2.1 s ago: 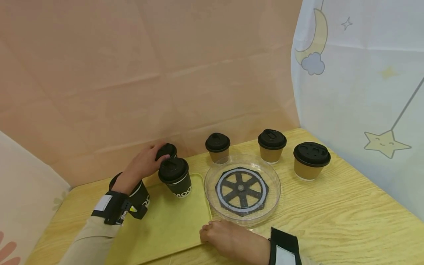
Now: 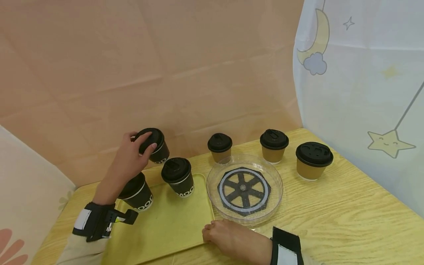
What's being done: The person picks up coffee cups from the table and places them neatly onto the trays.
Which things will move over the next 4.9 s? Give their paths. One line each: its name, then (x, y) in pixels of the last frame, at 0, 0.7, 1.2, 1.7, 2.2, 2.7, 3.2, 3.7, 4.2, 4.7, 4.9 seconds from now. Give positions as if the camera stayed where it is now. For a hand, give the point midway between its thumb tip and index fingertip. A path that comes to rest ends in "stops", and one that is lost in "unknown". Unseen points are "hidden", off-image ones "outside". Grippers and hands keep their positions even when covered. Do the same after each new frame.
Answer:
black coffee cup with lid: (153, 146) (144, 140) (139, 141) (136, 147) (135, 160) (137, 177) (140, 192) (144, 197) (150, 202) (158, 209) (159, 211)
left hand: (153, 140) (144, 135) (139, 137) (135, 142) (132, 155) (133, 171) (139, 187) (144, 194) (152, 200) (160, 207) (161, 208)

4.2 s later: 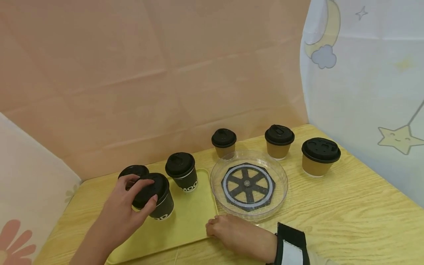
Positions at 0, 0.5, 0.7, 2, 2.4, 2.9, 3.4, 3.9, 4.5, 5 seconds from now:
black coffee cup with lid: (154, 196) (162, 203) (163, 205) (159, 206) stops
left hand: (155, 194) (164, 200) (165, 202) (158, 196) (139, 208) (134, 221) (145, 242) (149, 253) (150, 259) (149, 258)

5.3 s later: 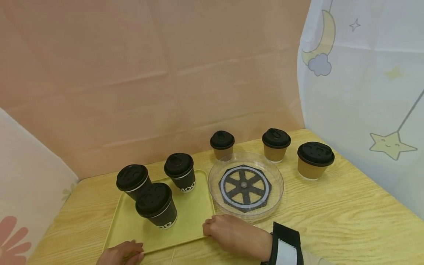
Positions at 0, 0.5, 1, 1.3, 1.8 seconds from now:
right hand: (215, 241) (211, 245) (207, 224) (213, 202) (222, 165)

